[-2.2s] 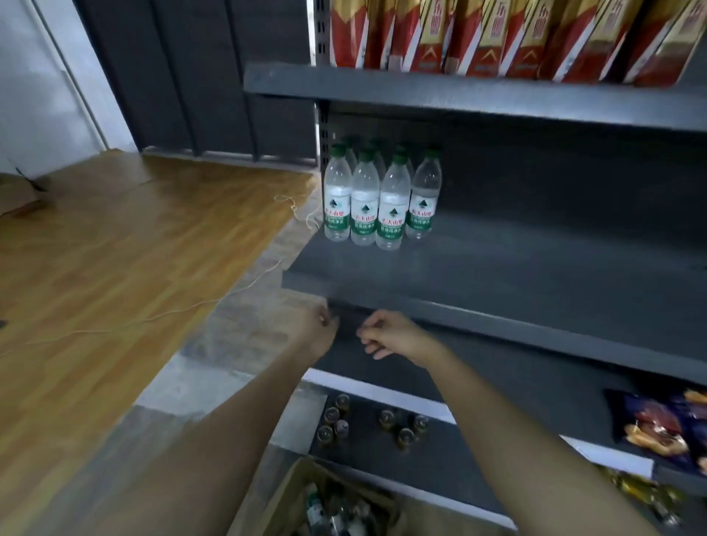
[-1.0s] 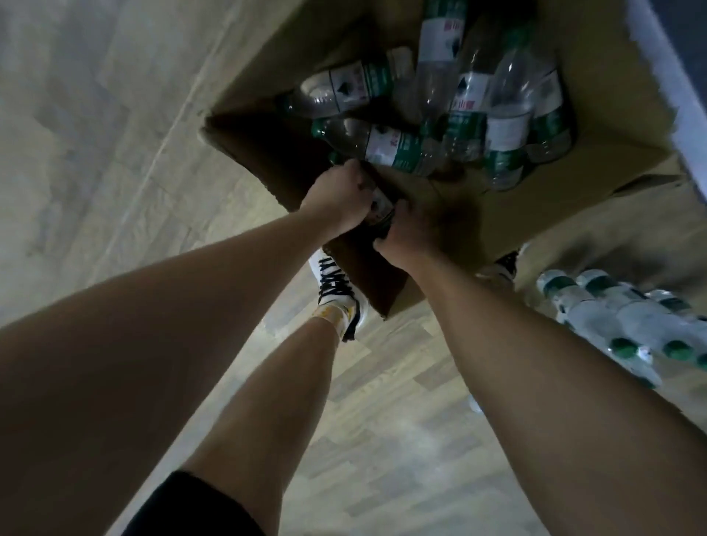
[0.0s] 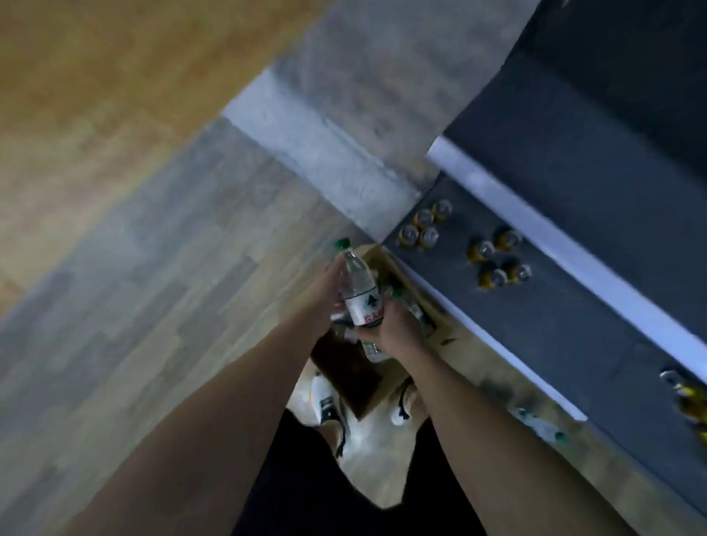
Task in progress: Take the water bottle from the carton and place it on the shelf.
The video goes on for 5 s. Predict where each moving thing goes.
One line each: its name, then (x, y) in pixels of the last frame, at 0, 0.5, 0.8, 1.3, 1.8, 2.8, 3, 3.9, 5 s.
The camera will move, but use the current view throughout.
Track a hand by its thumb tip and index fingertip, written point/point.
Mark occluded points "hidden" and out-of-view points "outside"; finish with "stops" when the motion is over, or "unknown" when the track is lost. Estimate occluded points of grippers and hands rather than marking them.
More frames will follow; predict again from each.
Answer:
clear water bottle with green cap: (362, 301) outside hidden hidden hidden outside outside outside outside
right hand: (349, 335)/(371, 311) (675, 58)/outside unknown

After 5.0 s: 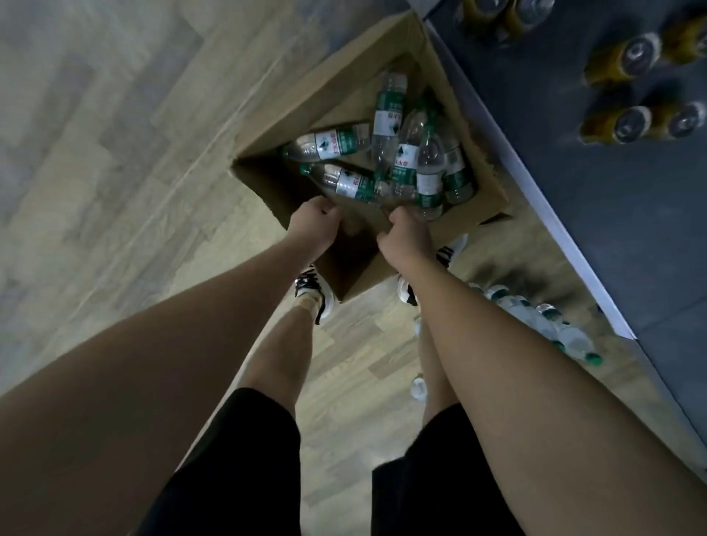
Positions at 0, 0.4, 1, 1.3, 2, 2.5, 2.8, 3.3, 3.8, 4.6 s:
clear water bottle with green cap: (346, 182) (343, 181) (346, 210) (365, 221) hidden hidden hidden hidden hidden hidden
left hand: (337, 210)/(340, 217) (334, 200)/(337, 206) (322, 193)/(324, 198) (332, 201)/(331, 210) unknown
right hand: (383, 232)/(391, 219) (359, 208)/(362, 182) (342, 227)/(356, 213) (352, 247)/(379, 231) unknown

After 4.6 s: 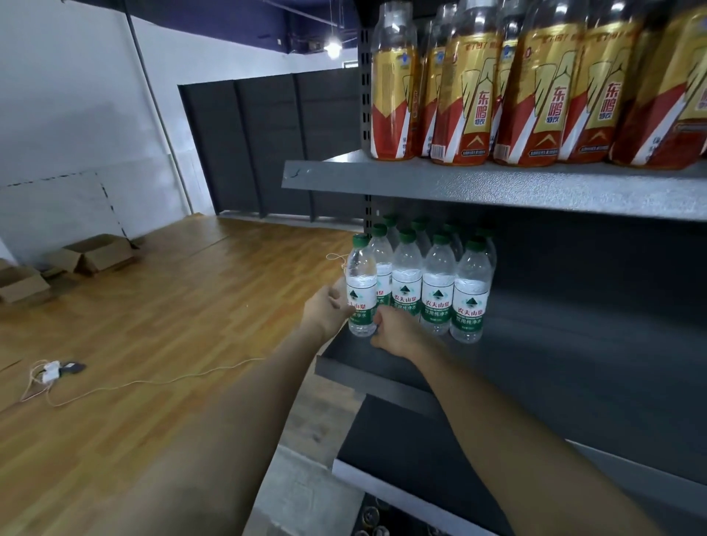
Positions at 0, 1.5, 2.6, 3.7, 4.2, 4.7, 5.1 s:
clear water bottle with green cap: outside outside outside (339, 483) (410, 390) (409, 310) (401, 299)
left hand: (355, 308)/(339, 301) outside outside (285, 459)/(291, 468) (421, 355)/(414, 335) (421, 270)/(404, 253) (417, 261)/(391, 250)
right hand: (374, 340)/(376, 327) outside outside (317, 503)/(335, 454) (395, 396)/(399, 353) (413, 320)/(416, 295) (434, 329)/(433, 312)

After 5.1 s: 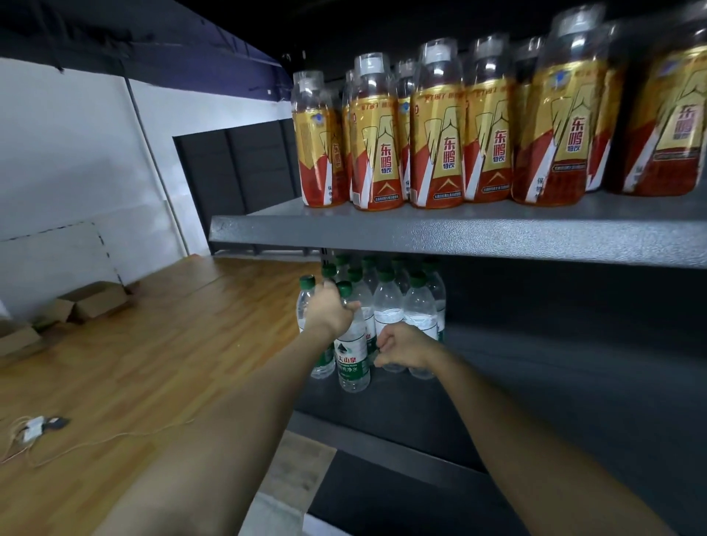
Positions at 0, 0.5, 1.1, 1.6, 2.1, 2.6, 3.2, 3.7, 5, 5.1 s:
left hand: (358, 300)/(335, 290) (364, 321)/(347, 276) (353, 323)/(342, 286) (296, 411)/(298, 393) outside outside outside outside outside outside
right hand: (380, 368)/(380, 350) (381, 363)/(380, 350) (372, 367)/(371, 358) (340, 447)/(337, 439) outside outside outside outside outside outside

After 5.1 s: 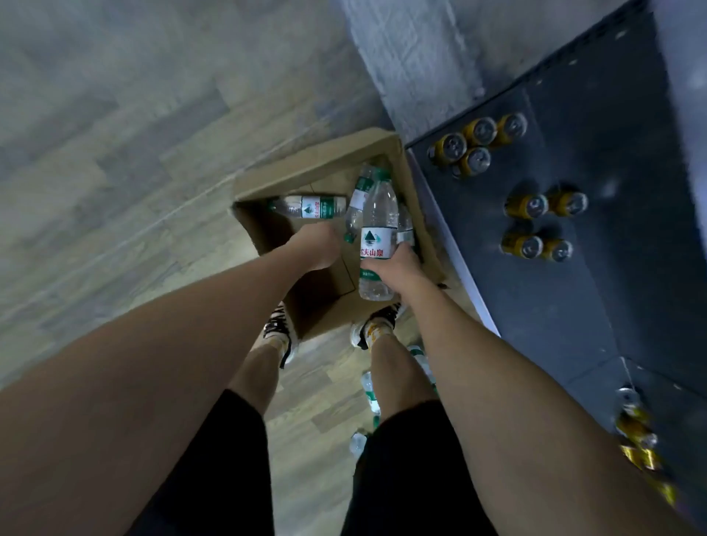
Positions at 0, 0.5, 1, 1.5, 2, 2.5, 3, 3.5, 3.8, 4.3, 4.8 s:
clear water bottle with green cap: (378, 235) (515, 117) hidden hidden hidden hidden hidden hidden hidden hidden hidden
left hand: (331, 240)/(331, 241) (406, 56)/(344, 55) unknown
right hand: (361, 264)/(382, 253) (400, 242)/(500, 169) unknown

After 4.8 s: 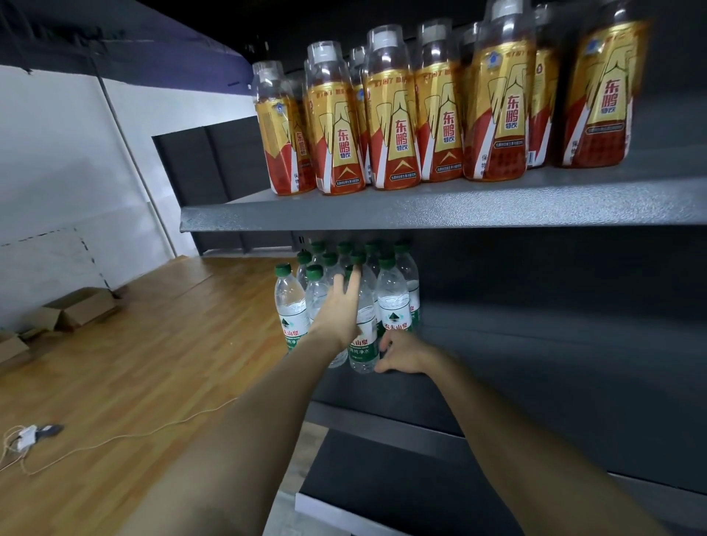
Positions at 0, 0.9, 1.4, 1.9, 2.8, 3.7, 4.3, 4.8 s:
clear water bottle with green cap: outside outside outside outside outside outside outside (252, 463)
left hand: (352, 332)/(357, 268) (282, 491)/(279, 472) outside outside outside outside outside (222, 477)/(229, 465)
right hand: (377, 371)/(380, 354) (311, 504)/(318, 491) outside outside outside outside outside (219, 516)/(253, 479)

